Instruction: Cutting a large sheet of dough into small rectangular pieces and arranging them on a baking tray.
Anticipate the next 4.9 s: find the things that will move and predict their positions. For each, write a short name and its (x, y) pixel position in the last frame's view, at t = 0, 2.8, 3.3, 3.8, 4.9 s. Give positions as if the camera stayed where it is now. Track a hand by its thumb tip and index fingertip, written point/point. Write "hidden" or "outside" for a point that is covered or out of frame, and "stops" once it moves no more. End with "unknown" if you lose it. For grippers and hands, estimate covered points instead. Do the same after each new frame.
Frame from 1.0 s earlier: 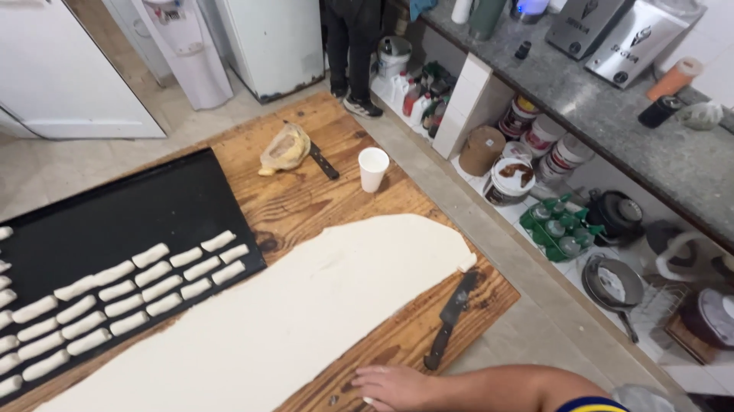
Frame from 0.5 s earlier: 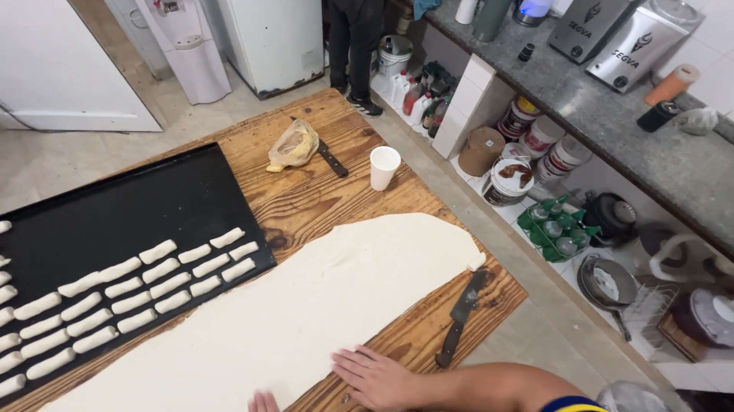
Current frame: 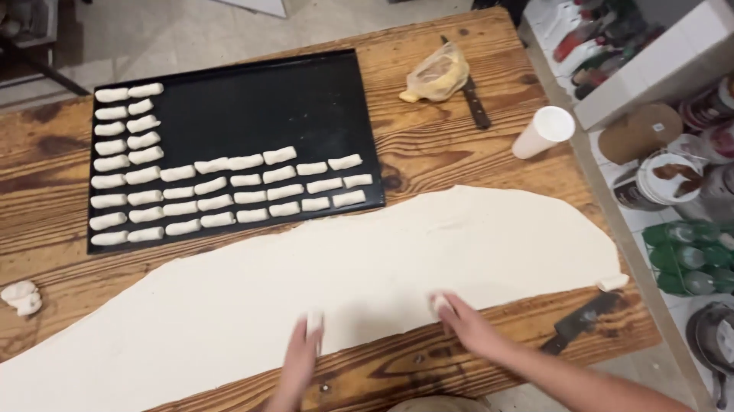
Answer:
small rolled dough piece: (314, 323) (324, 143) stops
small rolled dough piece: (442, 303) (358, 143) stops
small rolled dough piece: (614, 282) (457, 361) (450, 370) (446, 353) (188, 150)
right hand: (439, 305)/(428, 299) (449, 396)/(453, 358) (448, 386)/(445, 361) (438, 359)/(450, 333) (177, 153)/(175, 146)

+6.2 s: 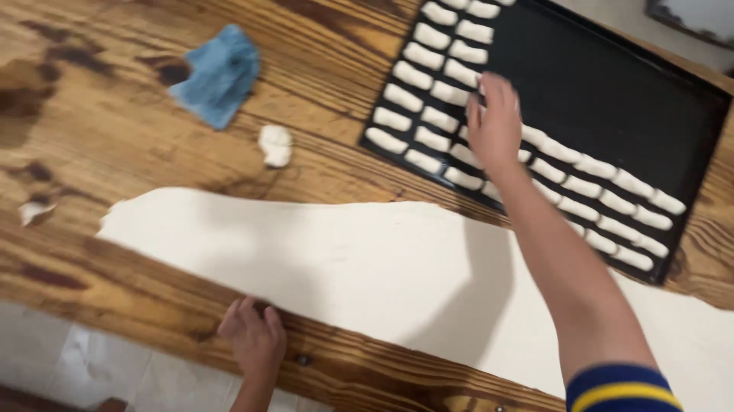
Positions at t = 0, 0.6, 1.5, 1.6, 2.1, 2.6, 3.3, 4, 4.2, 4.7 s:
large dough sheet: (470, 292) (470, 292) (449, 296) (452, 294) (445, 284) (454, 287) (439, 279) (459, 272) (465, 269) (465, 271)
left hand: (267, 309)/(256, 302) (295, 351)/(295, 323) (128, 295)/(137, 256) (134, 287)/(142, 248) (150, 266)/(172, 234) (177, 284)/(203, 250) (240, 317)/(264, 289) (294, 323)/(315, 293) (310, 318)/(327, 287) (331, 309)/(339, 277)
right hand: (469, 103)/(474, 81) (300, 358)/(300, 329) (139, 300)/(139, 263) (141, 290)/(142, 252) (177, 269)/(193, 232) (199, 286)/(222, 247) (276, 304)/(313, 270) (333, 318)/(362, 284) (362, 298)/(392, 270) (370, 307)/(397, 274)

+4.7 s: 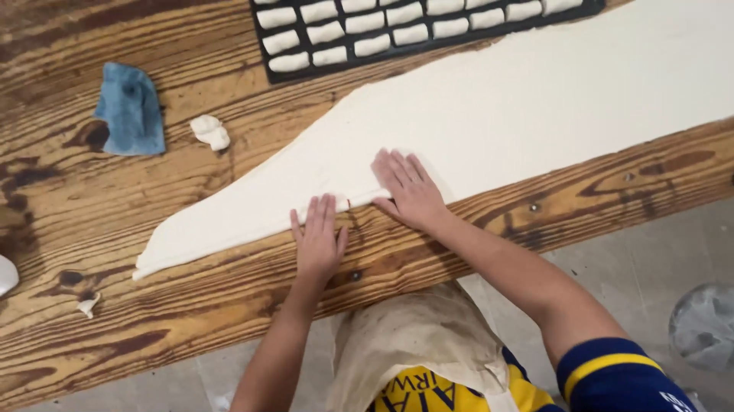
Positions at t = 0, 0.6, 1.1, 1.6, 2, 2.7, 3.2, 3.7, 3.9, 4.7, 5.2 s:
large dough sheet: (442, 132) (456, 127) (459, 127) (440, 134) (433, 127) (415, 124) (416, 113) (420, 112) (408, 114) (421, 117) (433, 114)
left hand: (345, 228)/(333, 199) (343, 216)/(338, 201) (383, 236)/(365, 204) (385, 238)/(382, 203) (390, 228)/(387, 194) (410, 224)/(409, 187) (437, 212)/(438, 176) (477, 198)/(473, 163) (479, 190)/(474, 158) (536, 180)/(543, 142) (570, 168)/(587, 126)
right hand: (370, 202)/(375, 163) (348, 214)/(346, 206) (486, 286)/(488, 287) (468, 277)/(457, 253) (395, 208)/(397, 173) (429, 198)/(427, 161) (466, 159)/(474, 126) (522, 153)/(514, 124) (550, 128)/(538, 98) (576, 114)/(585, 80) (609, 127)/(588, 102)

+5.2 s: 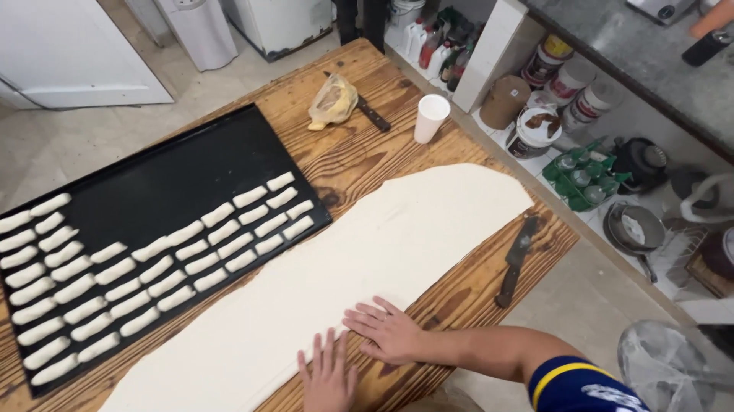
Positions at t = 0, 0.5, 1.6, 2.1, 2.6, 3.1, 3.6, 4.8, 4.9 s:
large dough sheet: (270, 320) (260, 335) (273, 328) (253, 340) (266, 326) (266, 326) (271, 315) (251, 340) (250, 336)
large black-handled knife: (516, 257) (516, 257) (516, 257) (516, 257) (545, 270) (422, 329) (415, 317) stops
left hand: (358, 367)/(344, 333) (380, 337)/(360, 307) (422, 295)/(409, 265) (399, 338)/(381, 309) (378, 359)/(369, 334) (402, 321)/(396, 302) (445, 279)/(431, 250) (498, 235)/(479, 211) (498, 225)/(483, 203)
right hand: (353, 334)/(342, 307) (387, 271)/(385, 239) (438, 228)/(438, 203) (471, 245)/(480, 225) (542, 312)/(550, 300) (450, 335)/(435, 313) (454, 229)/(444, 205) (496, 218)/(484, 196) (497, 202)/(487, 178)

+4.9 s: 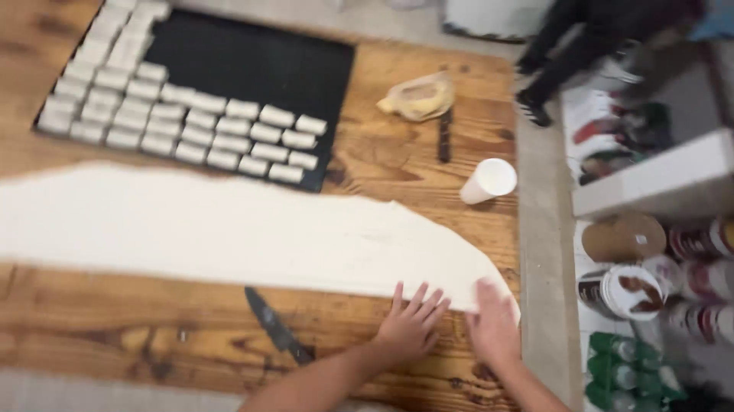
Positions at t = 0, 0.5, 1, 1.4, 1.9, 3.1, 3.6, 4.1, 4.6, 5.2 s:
large dough sheet: (172, 223) (162, 229) (174, 229) (189, 223) stops
large black-handled knife: (281, 332) (281, 332) (281, 332) (271, 350) (198, 330) outside outside outside (180, 256) (468, 288)
left hand: (439, 331)/(446, 299) (456, 335)/(466, 301) (428, 323)/(433, 291) (194, 310)/(178, 287) outside outside outside outside (91, 281)/(69, 255) (418, 338)/(428, 303)
right hand: (468, 310)/(480, 281) (487, 290)/(489, 262) (477, 315)/(478, 289) (311, 378)/(320, 338) (230, 346)/(233, 311) outside outside (80, 241)/(38, 242) (259, 266)/(224, 260) (521, 313)/(482, 297)

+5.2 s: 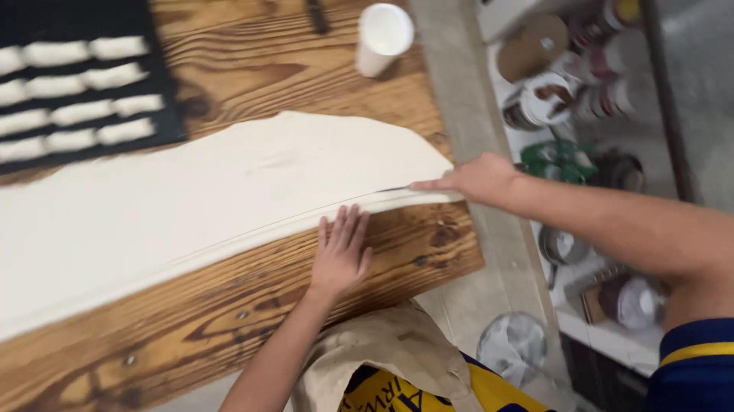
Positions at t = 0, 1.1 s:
large black-handled knife: (399, 189) (462, 174)
left hand: (371, 250)/(369, 214) (448, 214)/(449, 179)
right hand: (460, 187)/(419, 186) (469, 224)/(459, 185)

